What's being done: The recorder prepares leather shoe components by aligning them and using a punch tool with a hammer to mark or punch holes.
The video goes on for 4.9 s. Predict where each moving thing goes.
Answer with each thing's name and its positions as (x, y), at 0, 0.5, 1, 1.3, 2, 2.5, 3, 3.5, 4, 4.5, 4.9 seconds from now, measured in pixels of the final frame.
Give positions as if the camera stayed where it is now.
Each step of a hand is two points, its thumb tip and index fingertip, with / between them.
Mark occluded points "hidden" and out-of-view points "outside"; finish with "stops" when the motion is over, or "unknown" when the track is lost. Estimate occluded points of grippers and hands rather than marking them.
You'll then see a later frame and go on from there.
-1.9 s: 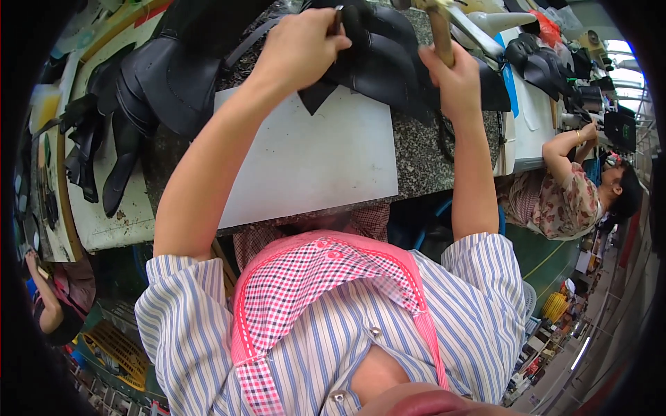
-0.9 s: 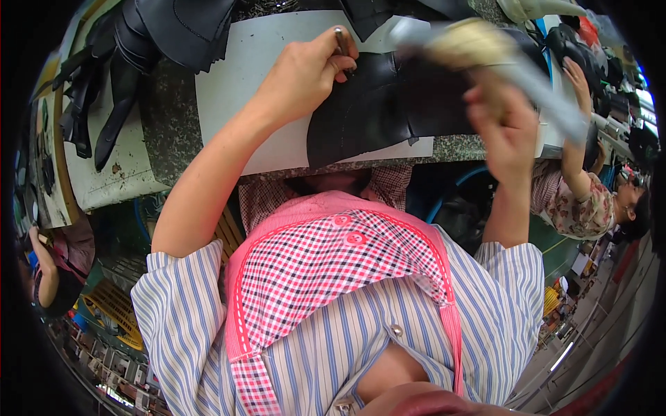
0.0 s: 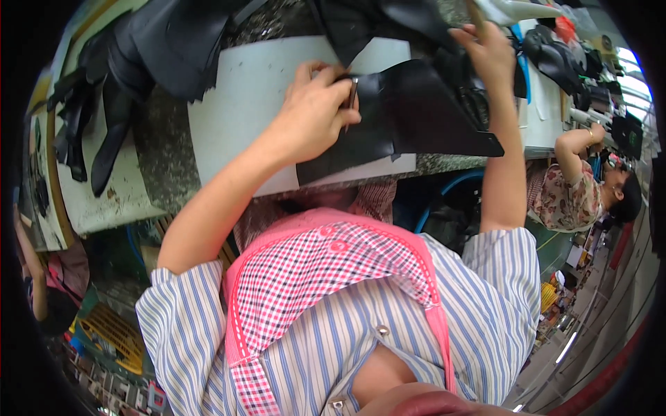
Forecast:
hammer with taped wooden handle: (476, 15) outside (481, 12) (494, 84) (400, 158) (350, 158) (346, 143) (310, 91) (328, 90) (457, 25) (416, 39)
thin metal punch: (353, 96) outside outside (334, 56) (292, 112) (250, 155) (236, 126) (241, 124) (246, 121) (246, 30) (345, 60)
black leather shoe upper: (401, 114) (221, 6) outside outside outside outside hidden hidden hidden hidden hidden
black leather shoe upper: (390, 21) (380, 13) (378, 14) (377, 70) (349, 93) (315, 132) (311, 141) (322, 138) (324, 134) (296, 41) (218, 40)
left hand: (347, 110)/(343, 101) (184, 1)/outside outside (347, 68)/(342, 58) (306, 111)/(302, 108) (261, 160)/(256, 150) (246, 129)/(246, 127) (257, 133)/(257, 131) (251, 135)/(251, 125) (223, 40)/(216, 30) (325, 73)/(326, 66)
right hand: (454, 33)/(471, 34) (445, 20)/(456, 20) (457, 29)/(465, 30) (480, 102)/(481, 91) (405, 172)/(412, 158) (374, 175)/(376, 161) (356, 170)/(366, 152) (347, 135)/(354, 115) (357, 130)/(360, 110) (427, 51)/(443, 42) (392, 77)/(406, 58)

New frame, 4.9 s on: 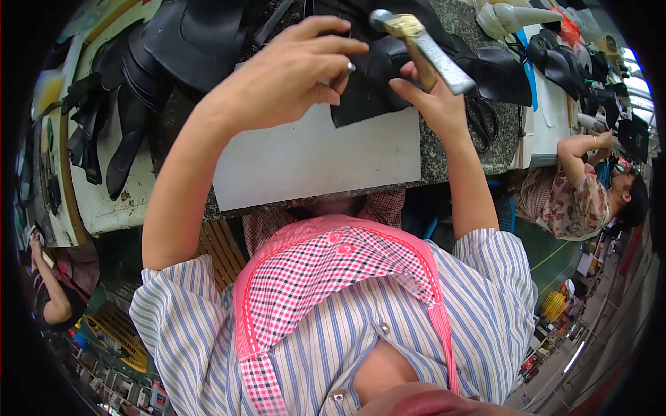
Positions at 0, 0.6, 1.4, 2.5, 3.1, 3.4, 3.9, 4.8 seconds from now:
hammer with taped wooden handle: (418, 48) (403, 101) (523, 20) outside (526, 23) (436, 52) (548, 48) (489, 15)
thin metal punch: (347, 71) (340, 49) (341, 49) (180, 22) (264, 1) (299, 84) (328, 72) (326, 72)
black leather shoe upper: (380, 73) (397, 77) (395, 79) (234, 19) (230, 56) stops
black leather shoe upper: hidden hidden hidden outside (389, 87) (366, 110) (380, 112) (380, 107)
left hand: (328, 83)/(328, 77) (346, 59)/(342, 58) (346, 51)/(346, 54) (193, 12)/(185, 17) outside (314, 91)/(313, 82) (334, 86)/(325, 84) (335, 79)/(328, 76)
right hand: (395, 86)/(409, 67) (402, 134)/(406, 120) (505, 42)/(495, 37) outside (474, 52)/(491, 50) (433, 67)/(440, 53) (483, 99)/(493, 78) (473, 23)/(487, 25)

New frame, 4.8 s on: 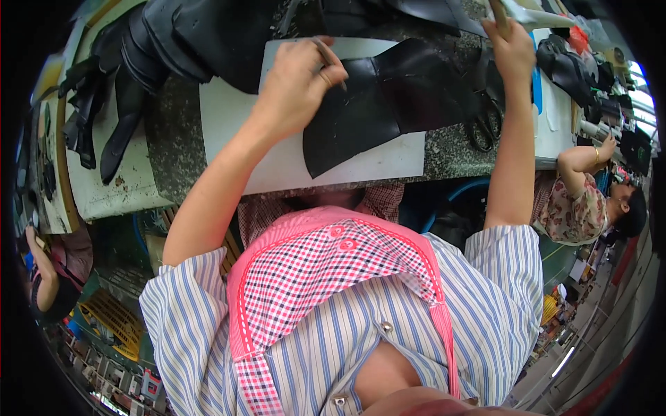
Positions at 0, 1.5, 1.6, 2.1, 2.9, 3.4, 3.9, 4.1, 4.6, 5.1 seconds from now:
hammer with taped wooden handle: (499, 15) (430, 60) (436, 69) (572, 31) outside outside (577, 17) (502, 21) (498, 38) (568, 25)
thin metal punch: (330, 62) (282, 73) (286, 70) (294, 62) (307, 52) outside outside (292, 42) (289, 70) (297, 66)
black leather shoe upper: (385, 102) (225, 57) (225, 57) (225, 57) (225, 57) hidden hidden hidden hidden hidden
black leather shoe upper: (390, 15) (358, 105) (356, 105) (364, 101) (371, 99) (231, 18) (219, 62) stops
black leather shoe upper: hidden hidden hidden (381, 12) (381, 12) outside (438, 35) (365, 97) (356, 102) (365, 100)
left hand: (340, 70)/(332, 67) (304, 81)/(298, 76) (300, 76)/(297, 70) (307, 69)/(303, 67) (323, 72)/(317, 62) outside outside (315, 47)/(310, 37) (304, 76)/(302, 75) (305, 78)/(302, 77)
right hand: (484, 21)/(496, 24) (446, 73)/(456, 54) (450, 82)/(465, 63) (500, 79)/(511, 59) (461, 9)/(474, 11) (441, 1)/(456, 1) (525, 22)/(539, 27) (462, 56)/(469, 46) (476, 85)/(483, 67) (483, 68)/(482, 58)

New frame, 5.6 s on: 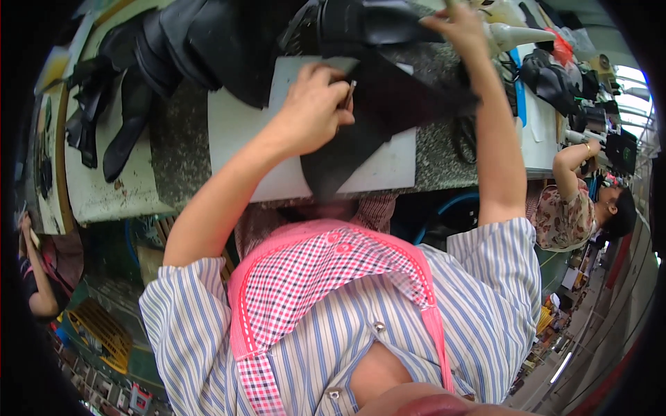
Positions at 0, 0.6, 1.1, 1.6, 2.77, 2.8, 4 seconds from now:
hammer with taped wooden handle: (452, 8) (536, 26) (445, 79) (539, 58) (419, 1) (420, 2) (437, 82)
thin metal punch: (349, 96) (329, 90) (312, 86) (315, 79) (347, 100) (344, 101) (299, 86)
black leather shoe upper: (375, 114) (251, 34) (251, 49) (251, 49) (251, 49) (251, 49) hidden
black leather shoe upper: (380, 23) (425, 33) (372, 115) (375, 117) (383, 109) (379, 110) (256, 63)
black leather shoe upper: hidden hidden (362, 44) (362, 44) (355, 30) (353, 29) (353, 119)
left hand: (348, 115)/(345, 107) outside (321, 90)/(320, 89) (323, 86)/(322, 87) (351, 109)/(347, 103) (348, 107)/(343, 102) (308, 88)/(306, 88)
right hand: (425, 25)/(442, 22) (498, 30)/(510, 32) (438, 89)/(452, 78) (490, 88)/(490, 75) (403, 25)/(420, 21) (406, 20)/(422, 16) (426, 111)/(433, 94)

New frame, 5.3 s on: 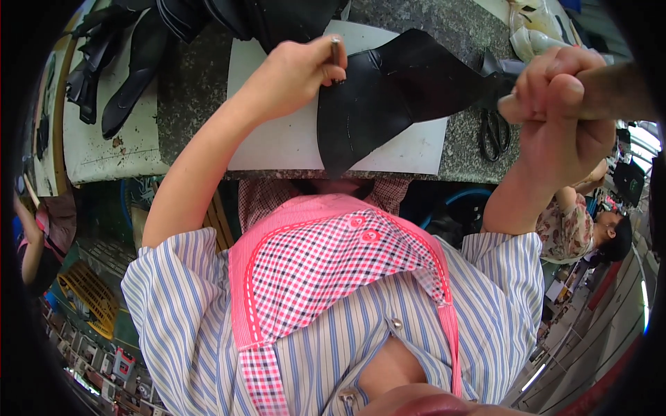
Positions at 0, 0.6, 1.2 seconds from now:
hammer with taped wooden handle: (619, 92) (457, 8) (466, 20)
thin metal punch: (336, 56) outside outside
left hand: (337, 69)/(333, 66) (388, 18)/(374, 11) outside
right hand: (524, 66)/(522, 57) (462, 26)/(471, 19) outside

